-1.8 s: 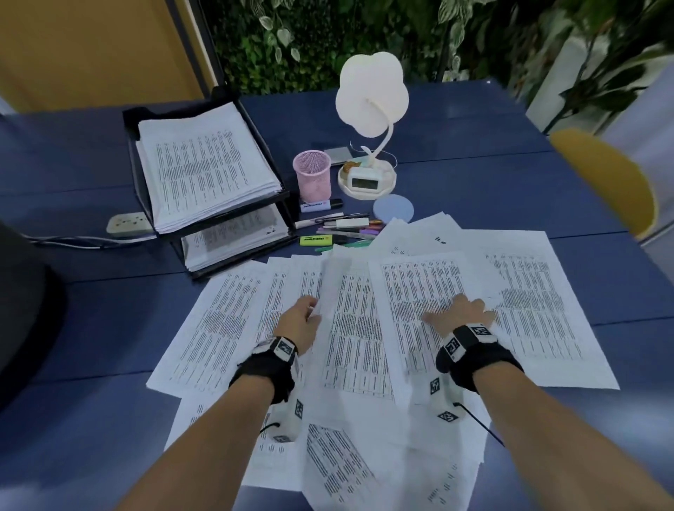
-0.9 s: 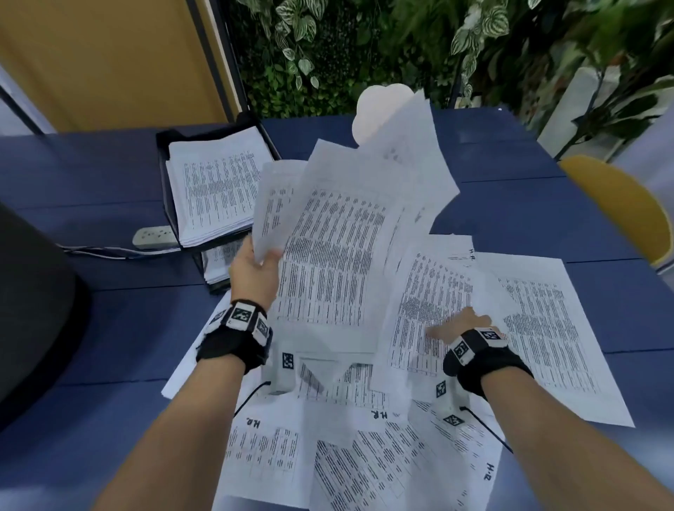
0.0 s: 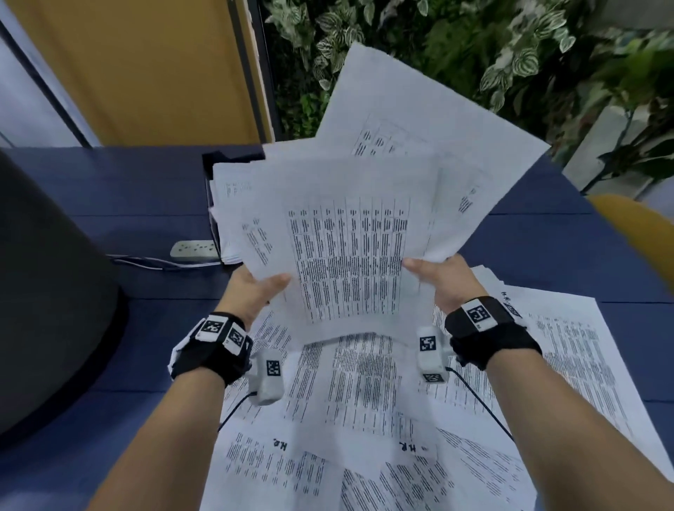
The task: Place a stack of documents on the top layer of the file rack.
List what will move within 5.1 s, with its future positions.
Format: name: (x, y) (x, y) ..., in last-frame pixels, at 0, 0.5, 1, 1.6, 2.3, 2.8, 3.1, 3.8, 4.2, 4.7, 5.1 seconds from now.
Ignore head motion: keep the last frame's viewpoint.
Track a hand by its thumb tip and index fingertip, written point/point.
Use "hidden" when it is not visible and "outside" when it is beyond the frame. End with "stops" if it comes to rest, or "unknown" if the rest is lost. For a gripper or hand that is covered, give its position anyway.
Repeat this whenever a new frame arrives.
stack of printed documents: (350, 242) (359, 237) (360, 269) (354, 256) (357, 252) (333, 217) (332, 209) (354, 242) (355, 292) (353, 293) (354, 299)
left hand: (295, 272)/(284, 261) (318, 248)/(298, 233) (316, 265)/(302, 258) (303, 254)/(288, 241) (312, 229)/(300, 212) (265, 206)/(256, 194) (253, 214)/(244, 202) (275, 262)/(267, 244) (292, 291)/(285, 278) (305, 267)/(309, 242) (311, 260)/(314, 266)
right hand: (404, 261)/(413, 258) (393, 246)/(407, 240) (400, 262)/(406, 247) (408, 249)/(415, 231) (408, 232)/(414, 213) (406, 258)/(419, 272) (425, 251)/(429, 249) (428, 248)/(432, 235) (419, 286)/(425, 270) (431, 266)/(411, 245) (428, 273)/(408, 267)

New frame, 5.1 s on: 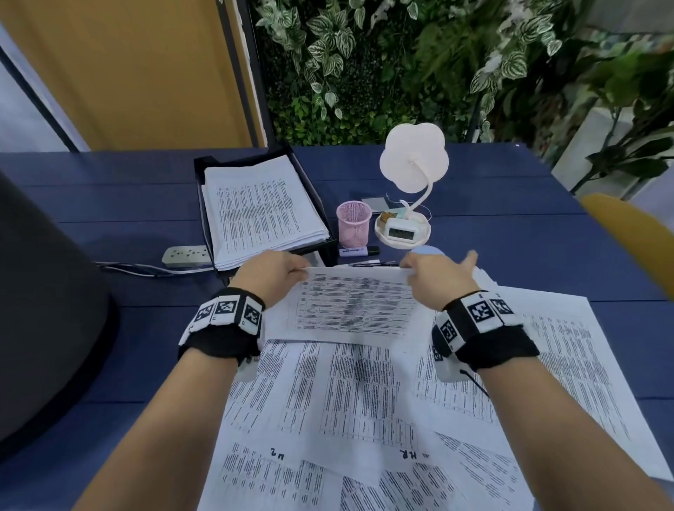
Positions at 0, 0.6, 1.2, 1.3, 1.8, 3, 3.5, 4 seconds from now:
stack of printed documents: (351, 305) (336, 226) (355, 268) (358, 268) (286, 214) (246, 205) (256, 211) (256, 211)
stack of printed documents: (356, 394) (356, 394) (356, 394) (356, 394) (356, 394) (356, 394) (356, 394) (343, 377)
left hand: (307, 266)/(310, 271) (311, 248)/(278, 240) (325, 285)/(316, 274) (326, 288)/(317, 283) (277, 253)/(240, 245) (232, 259)/(227, 262) (268, 306)/(263, 287) (266, 363)/(228, 349)
right hand: (424, 277)/(404, 270) (398, 267)/(389, 253) (399, 293)/(394, 271) (397, 301)/(390, 281) (368, 281)/(361, 274) (319, 233)/(320, 226) (384, 324)/(385, 317) (389, 367)/(415, 343)

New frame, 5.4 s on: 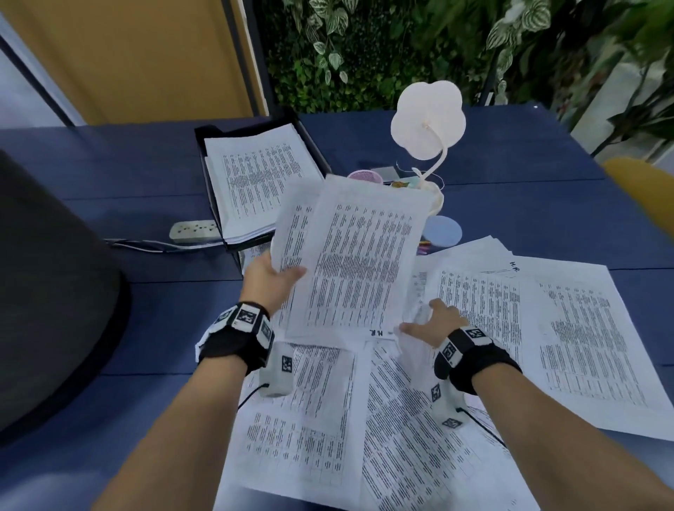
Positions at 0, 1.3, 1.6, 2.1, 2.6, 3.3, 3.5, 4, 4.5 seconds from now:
stack of printed documents: (353, 261) (313, 211) (323, 201) (347, 266) (348, 261) (343, 211) (346, 237) (351, 254) (319, 191)
left hand: (303, 267)/(298, 254) (265, 221)/(256, 220) (272, 219)/(269, 221) (297, 267)/(290, 256) (296, 239)/(300, 231) (304, 227)/(290, 218) (310, 247)/(299, 234) (311, 262)/(306, 255) (286, 250)/(259, 232)
right hand: (396, 321)/(432, 303) (390, 257)/(391, 252) (395, 245)/(390, 231) (407, 241)/(411, 230) (414, 222)/(399, 213) (389, 233)/(385, 212) (388, 248)/(387, 227) (390, 270)/(384, 254) (375, 231)/(365, 229)

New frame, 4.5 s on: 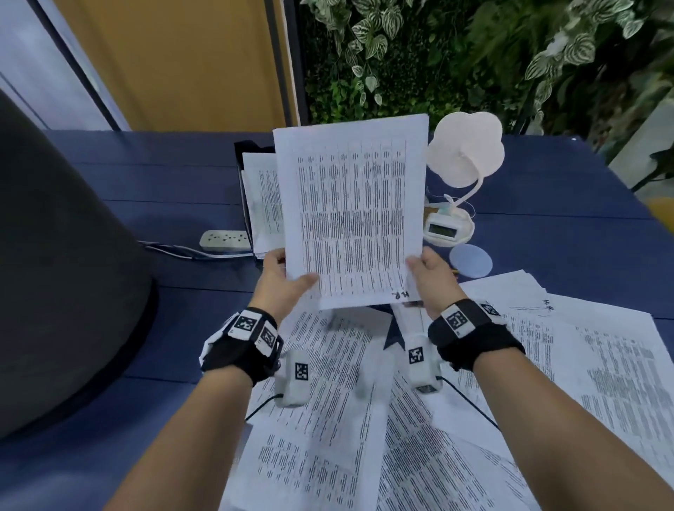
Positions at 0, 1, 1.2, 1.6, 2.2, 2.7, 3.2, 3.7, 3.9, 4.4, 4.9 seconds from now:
stack of printed documents: (354, 214) (295, 195) (297, 196) (302, 201) stops
stack of printed documents: (321, 400) (321, 400) (321, 400) (321, 400) (332, 396) (364, 401) (366, 402) (382, 407) (381, 405) (356, 341) (370, 394)
left hand: (317, 271)/(291, 250) (273, 240)/(262, 243) (270, 247)/(262, 240) (281, 329)/(258, 322) (309, 385)/(267, 370) (329, 398)/(308, 371) (338, 394)/(300, 365) (351, 415)/(336, 375) (342, 406)/(339, 379) (319, 339)/(309, 327) (327, 390)/(297, 349)
right hand: (407, 259)/(397, 256) (366, 222)/(356, 219) (367, 223)/(360, 218) (396, 313)/(391, 308) (403, 384)/(406, 348) (420, 360)/(413, 357) (409, 383)/(412, 355) (418, 376)/(423, 366) (418, 376)/(424, 367) (411, 335)/(409, 325) (420, 357)/(423, 344)

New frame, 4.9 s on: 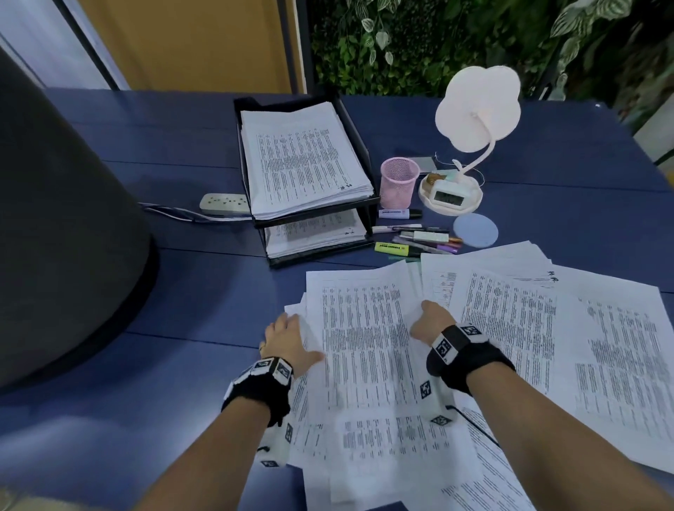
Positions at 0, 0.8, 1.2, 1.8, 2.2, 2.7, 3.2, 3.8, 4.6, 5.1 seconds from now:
stack of printed documents: (366, 358) (359, 343) (346, 315) (336, 180) (343, 230) (343, 220) (349, 217) (331, 170) (343, 246) (340, 262)
left hand: (323, 351)/(295, 312) (295, 307)/(291, 312) (306, 302)/(296, 297) (268, 198)/(265, 187) (287, 244)/(279, 220) (290, 220)/(279, 202) (302, 214)/(296, 200) (268, 198)/(261, 182) (277, 232)/(271, 223) (287, 240)/(283, 233)
right hand: (417, 322)/(421, 310) (417, 322)/(424, 304) (391, 302)/(401, 291) (388, 214)/(389, 194) (395, 238)/(397, 214) (396, 219)/(405, 204) (398, 229)/(401, 208) (398, 217)/(402, 197) (413, 221)/(426, 199) (406, 219)/(400, 215)

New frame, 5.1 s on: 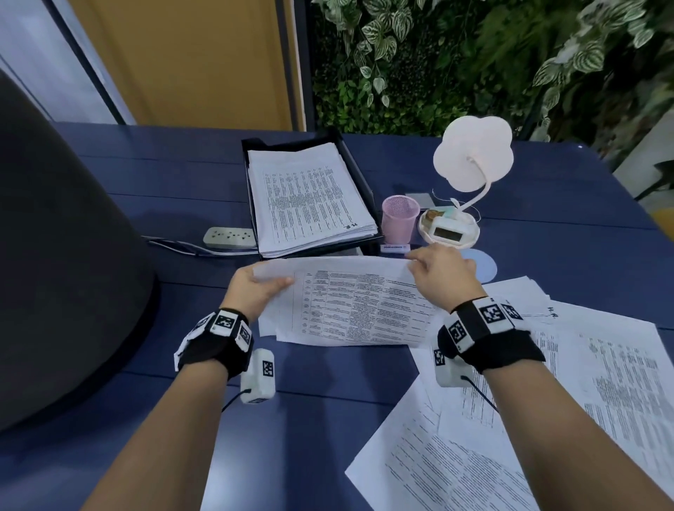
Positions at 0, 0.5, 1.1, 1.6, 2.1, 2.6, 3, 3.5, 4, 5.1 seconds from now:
stack of printed documents: (348, 301) (338, 241) (354, 259) (337, 245) (318, 171) (309, 197) stops
loose printed sheets: (567, 371) (567, 371) (567, 371) (567, 371) (567, 371) (567, 371) (567, 371) (567, 371) (578, 396) (522, 407)
left hand: (295, 279)/(291, 272) (284, 243)/(232, 221) (315, 274)/(305, 256) (298, 251)/(284, 241) (287, 251)/(278, 235) (277, 232)/(271, 218) (294, 240)/(280, 241) (312, 283)/(290, 249) (433, 375)/(419, 336) (380, 352)/(349, 327)
right hand: (412, 260)/(405, 255) (400, 246)/(391, 231) (397, 267)/(403, 246) (389, 293)/(383, 277) (382, 232)/(378, 219) (372, 219)/(369, 207) (372, 230)/(366, 230) (408, 292)/(404, 287) (512, 363)/(504, 345) (471, 378)/(479, 352)

